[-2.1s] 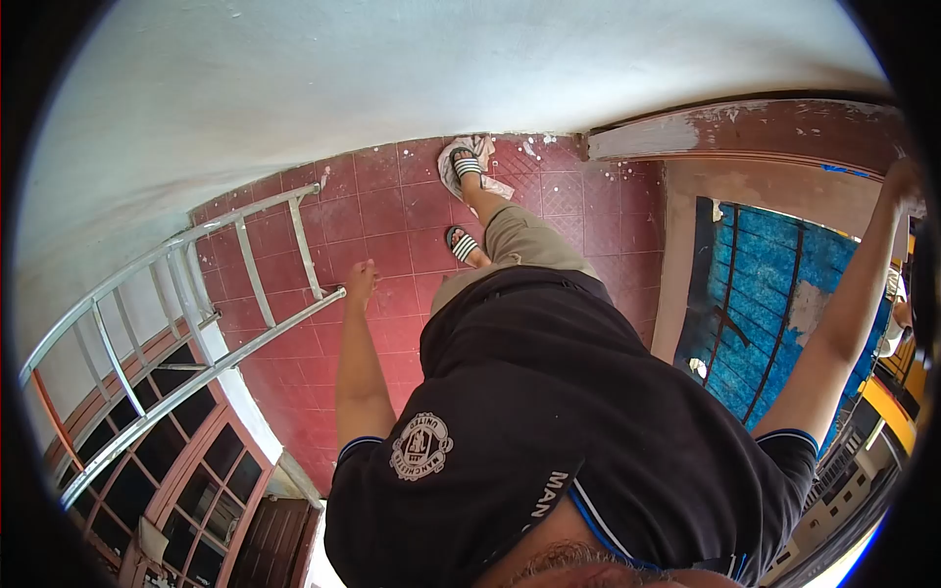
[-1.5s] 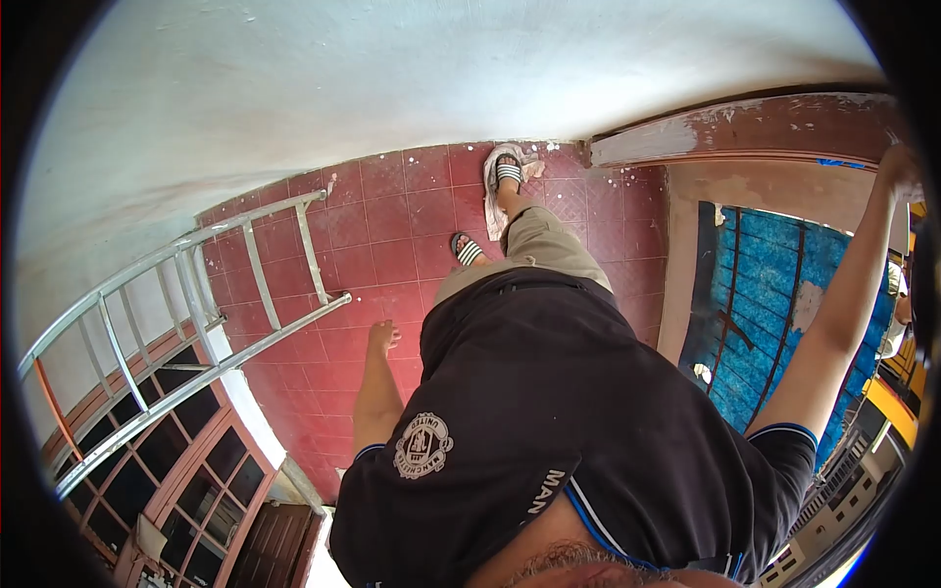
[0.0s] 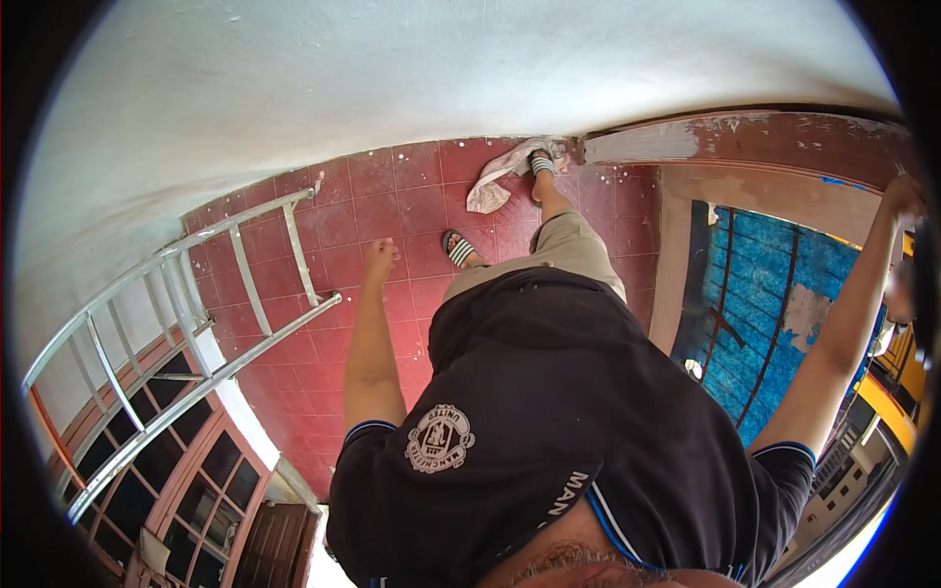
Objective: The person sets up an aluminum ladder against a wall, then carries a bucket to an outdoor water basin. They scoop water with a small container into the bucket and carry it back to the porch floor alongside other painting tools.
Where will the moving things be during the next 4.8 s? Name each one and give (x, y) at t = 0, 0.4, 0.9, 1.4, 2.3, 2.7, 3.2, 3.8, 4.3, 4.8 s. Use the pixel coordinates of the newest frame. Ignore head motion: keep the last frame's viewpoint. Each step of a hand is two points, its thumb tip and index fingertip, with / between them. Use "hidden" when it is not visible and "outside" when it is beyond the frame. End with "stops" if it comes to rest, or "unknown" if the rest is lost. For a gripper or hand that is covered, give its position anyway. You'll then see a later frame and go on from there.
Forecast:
left hand: (388, 235)/(391, 240) (380, 290)/(383, 296) (398, 210)/(398, 212) (375, 271)/(374, 276) (373, 301)/(375, 308) (405, 255)/(404, 256) (377, 316)/(379, 318) (381, 251)/(382, 257) (372, 266)/(374, 275) (409, 244)/(408, 250)

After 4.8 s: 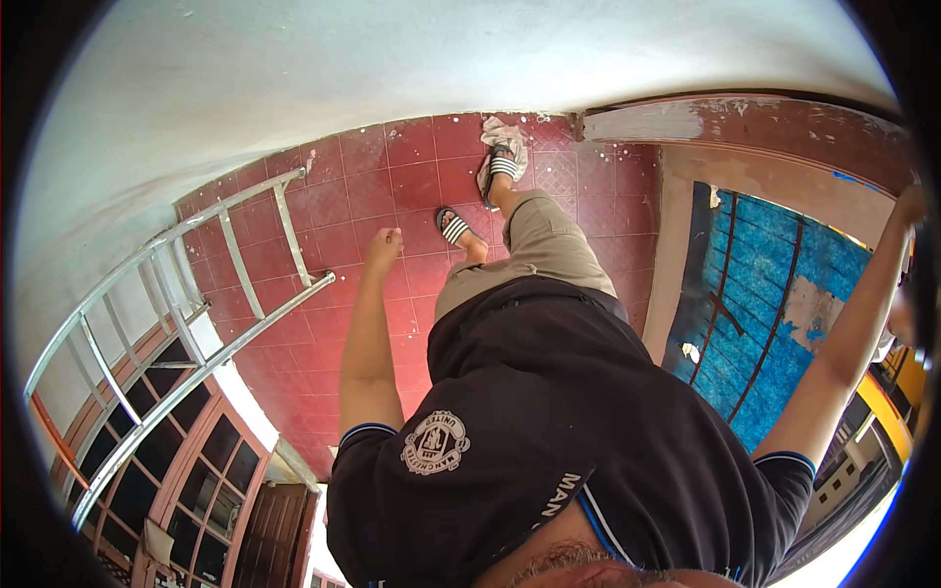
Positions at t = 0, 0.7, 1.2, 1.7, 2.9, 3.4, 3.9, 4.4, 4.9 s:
left hand: (397, 225)/(397, 230) (386, 284)/(390, 285) (393, 234)/(395, 239) (392, 259)/(393, 263) (390, 257)/(393, 263) (394, 250)/(396, 255) (411, 304)/(410, 305) (570, 279)/(562, 283) (594, 273)/(587, 282)

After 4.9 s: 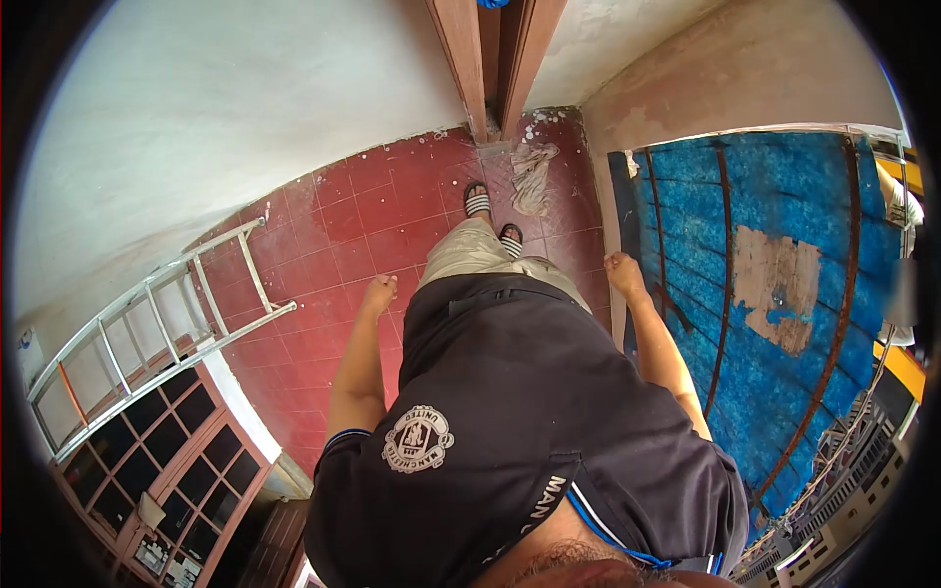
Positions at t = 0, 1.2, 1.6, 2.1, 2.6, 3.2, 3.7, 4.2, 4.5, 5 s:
left hand: (395, 273)/(394, 283) (401, 147)/(400, 156) (388, 175)/(385, 184) (328, 264)/(333, 270) (344, 170)/(349, 177) (326, 226)/(329, 232) (363, 289)/(366, 295) (418, 284)/(420, 287) (404, 339)/(410, 341) (357, 367)/(364, 367)
right hand: (608, 252)/(613, 258) (613, 241)/(617, 250) (610, 253)/(613, 260) (627, 191)/(632, 198) (609, 293)/(612, 299) (599, 222)/(603, 227) (624, 231)/(630, 229) (605, 144)/(610, 146) (575, 174)/(578, 172) (466, 202)/(473, 204)

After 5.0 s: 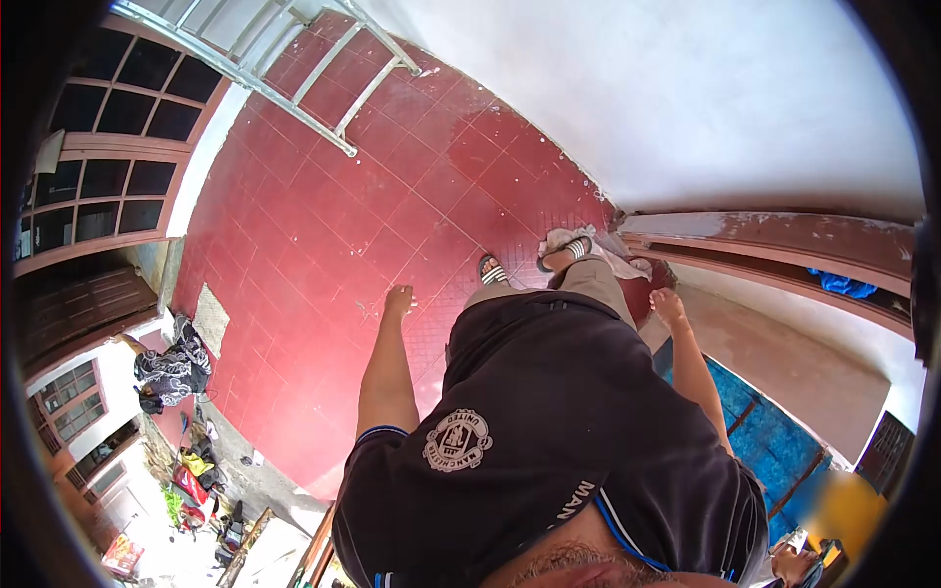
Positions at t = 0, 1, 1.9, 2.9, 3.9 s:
left hand: (411, 280)/(411, 284) (410, 118)/(404, 128) (307, 82)/(306, 91) (282, 157)/(287, 169) (301, 128)/(303, 138)
right hand: (652, 289)/(649, 293) (605, 133)/(606, 141) (504, 30)/(509, 40) (499, 14)/(506, 24) (497, 55)/(506, 66)

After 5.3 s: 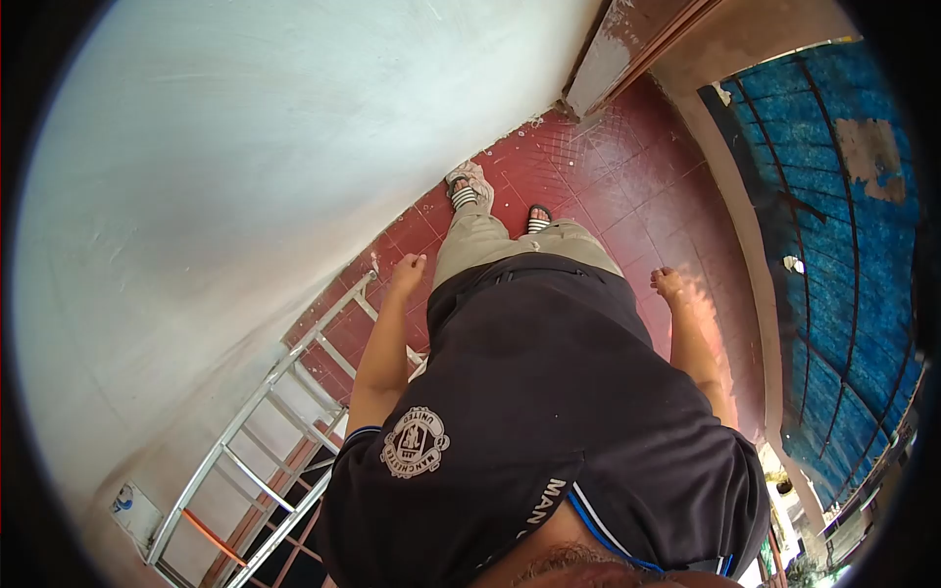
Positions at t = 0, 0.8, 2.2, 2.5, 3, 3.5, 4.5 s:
left hand: (422, 251)/(420, 261) (399, 197)/(399, 206) (469, 237)/(464, 253) (488, 164)/(483, 174) (422, 275)/(426, 284) (427, 283)/(435, 290) (438, 276)/(443, 283)
right hand: (653, 265)/(651, 270) (646, 223)/(642, 230) (688, 165)/(687, 171) (692, 173)/(691, 178) (666, 240)/(669, 244) (657, 177)/(662, 180) (642, 223)/(648, 225)

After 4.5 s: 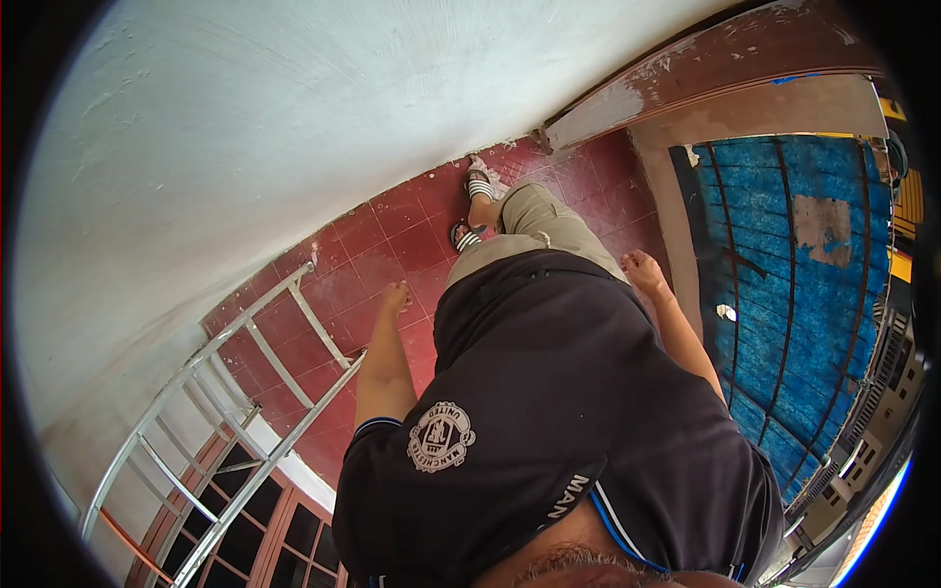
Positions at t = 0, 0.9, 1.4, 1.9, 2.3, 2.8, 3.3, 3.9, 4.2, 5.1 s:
left hand: (404, 274)/(407, 283) (373, 323)/(381, 330) (389, 361)/(398, 363) (373, 272)/(380, 277) (366, 360)/(372, 366) (352, 245)/(358, 253) (376, 335)/(382, 340) (425, 270)/(429, 275) (449, 367)/(453, 372) (392, 378)/(399, 383)
right hand: (625, 254)/(628, 257) (615, 238)/(617, 243) (626, 236)/(629, 239) (661, 261)/(661, 268) (615, 251)/(613, 256) (643, 267)/(643, 272) (629, 239)/(631, 244) (630, 209)/(630, 211) (604, 184)/(604, 190) (604, 289)/(607, 290)

